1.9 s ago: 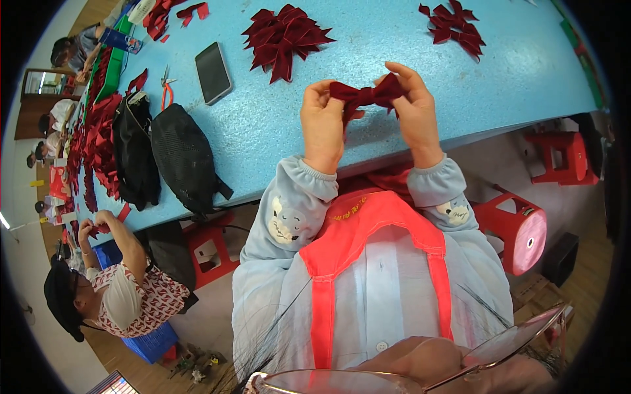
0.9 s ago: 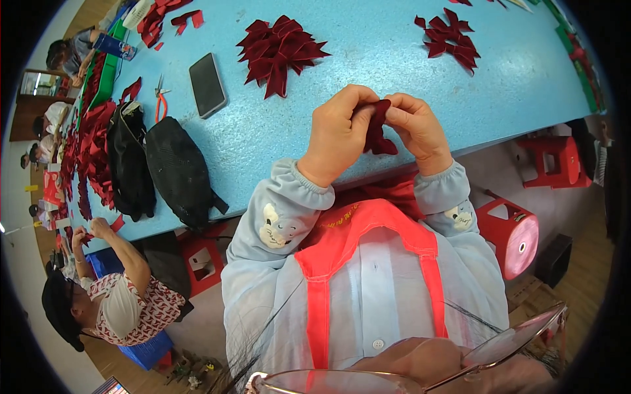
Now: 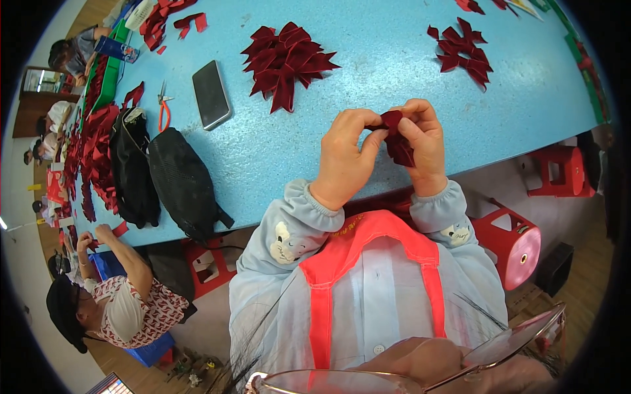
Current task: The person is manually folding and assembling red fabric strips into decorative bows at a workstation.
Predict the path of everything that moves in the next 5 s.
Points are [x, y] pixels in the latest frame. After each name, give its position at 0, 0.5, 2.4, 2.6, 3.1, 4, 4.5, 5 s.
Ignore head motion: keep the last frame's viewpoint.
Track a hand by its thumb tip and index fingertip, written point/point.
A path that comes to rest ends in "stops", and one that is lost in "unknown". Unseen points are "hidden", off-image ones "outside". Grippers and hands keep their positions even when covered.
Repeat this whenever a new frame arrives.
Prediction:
dark red velvet bow: [394, 136] [389, 143] [387, 148] [385, 148] [379, 150] stops
left hand: [384, 133]/[380, 127] [377, 132]/[377, 126] [367, 137]/[368, 128] [364, 137]/[363, 128] [375, 141]/[368, 134] [364, 140]/[363, 126] [366, 143]/[363, 129] [362, 143]/[363, 134]
right hand: [403, 122]/[405, 108] [396, 127]/[395, 106] [393, 127]/[391, 111] [396, 125]/[394, 108] [383, 130]/[383, 110] [386, 126]/[383, 103] [386, 133]/[389, 105] [390, 129]/[391, 100]

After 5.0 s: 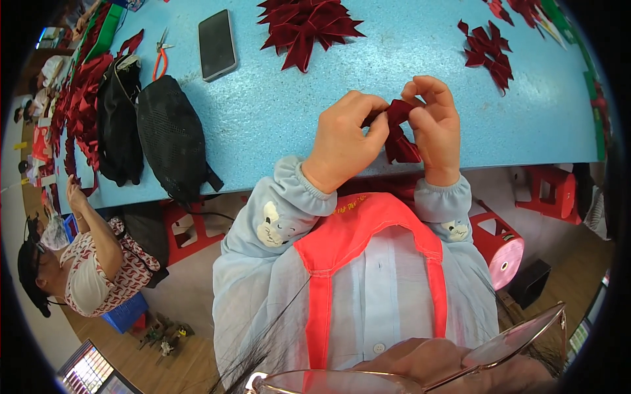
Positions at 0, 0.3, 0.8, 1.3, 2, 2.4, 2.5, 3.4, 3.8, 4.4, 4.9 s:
dark red velvet bow: [396, 129] [403, 119] [399, 121] [403, 129] [397, 127] [395, 132] [393, 131] [387, 139] stops
left hand: [383, 116]/[385, 107] [384, 110]/[384, 98] [386, 114]/[393, 101] [390, 117]/[393, 105] [389, 115]/[389, 105] [377, 114]/[381, 102] [380, 112]/[382, 100] [376, 116]/[380, 109] [388, 121]/[383, 115] [382, 128]/[380, 123] [380, 122]/[380, 116]
right hand: [414, 108]/[421, 79] [424, 106]/[431, 78] [418, 109]/[422, 81] [420, 111]/[422, 81] [410, 111]/[413, 90] [409, 104]/[409, 85] [405, 104]/[406, 86] [403, 111]/[403, 89] [407, 113]/[408, 88] [409, 117]/[408, 90] [392, 114]/[387, 101]

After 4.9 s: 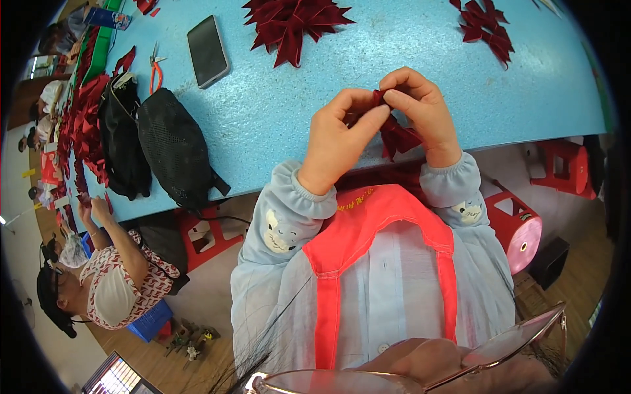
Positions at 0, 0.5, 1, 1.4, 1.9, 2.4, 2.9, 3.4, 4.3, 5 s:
dark red velvet bow: [391, 126] [372, 108] [382, 110] [374, 86] [375, 93] [379, 109] [366, 104] [369, 100] [373, 99] [360, 106]
left hand: [380, 108]/[379, 103] [360, 94]/[360, 91] [380, 110]/[374, 100] [367, 89]/[368, 86] [362, 98]/[358, 88] [371, 112]/[368, 100] [352, 82]/[349, 87] [361, 77]/[350, 82] [364, 92]/[363, 82] [343, 109]/[345, 102]
right hand: [391, 99]/[384, 86] [394, 104]/[385, 80] [387, 90]/[381, 77] [404, 85]/[395, 69] [396, 91]/[393, 78] [389, 100]/[390, 91] [407, 88]/[396, 70] [394, 93]/[389, 78] [390, 95]/[389, 84] [378, 121]/[379, 106]

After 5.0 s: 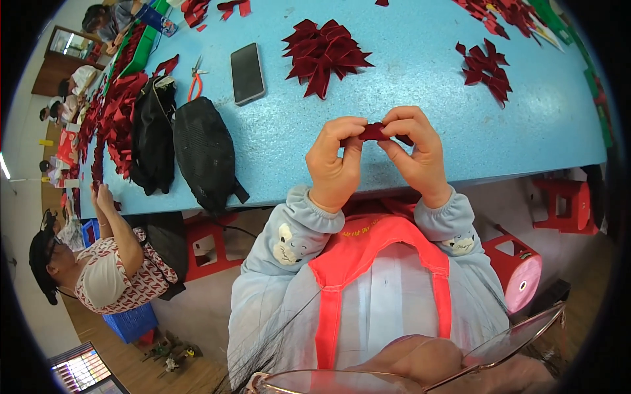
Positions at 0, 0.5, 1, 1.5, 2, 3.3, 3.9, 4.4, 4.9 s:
dark red velvet bow: [373, 132] [360, 142] [369, 153] [380, 162] [377, 163] [386, 164] [387, 154] [376, 127] [380, 121]
left hand: [359, 134]/[361, 127] [355, 132]/[349, 123] [365, 141]/[363, 132] [373, 146]/[371, 134] [366, 138]/[368, 140] [373, 147]/[370, 138] [369, 144]/[368, 135] [370, 126]/[367, 113] [372, 133]/[372, 122]
right hand: [387, 146]/[388, 132] [377, 151]/[376, 144] [380, 143]/[379, 130] [389, 134]/[387, 123] [390, 140]/[390, 132] [392, 139]/[391, 139] [392, 129]/[388, 129] [383, 117]/[381, 111] [384, 113]/[381, 104]

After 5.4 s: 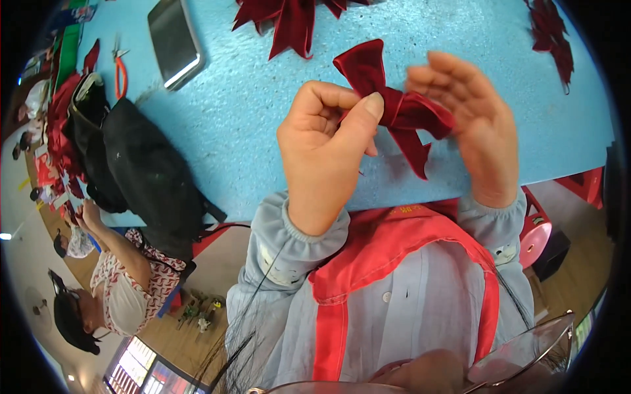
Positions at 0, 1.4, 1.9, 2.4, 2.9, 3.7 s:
dark red velvet bow: [388, 105] [387, 176] [393, 170] [420, 209] [441, 209] [420, 211]
left hand: [383, 104]/[366, 109] [393, 187]/[391, 204] [397, 173]/[409, 161] [430, 224]/[439, 224] [436, 232]/[442, 207] [397, 226]/[413, 203]
right hand: [463, 87]/[450, 66] [485, 165]/[466, 139] [446, 188]/[436, 178] [455, 205]/[446, 179] [462, 194]/[444, 180] [456, 186]/[443, 186]

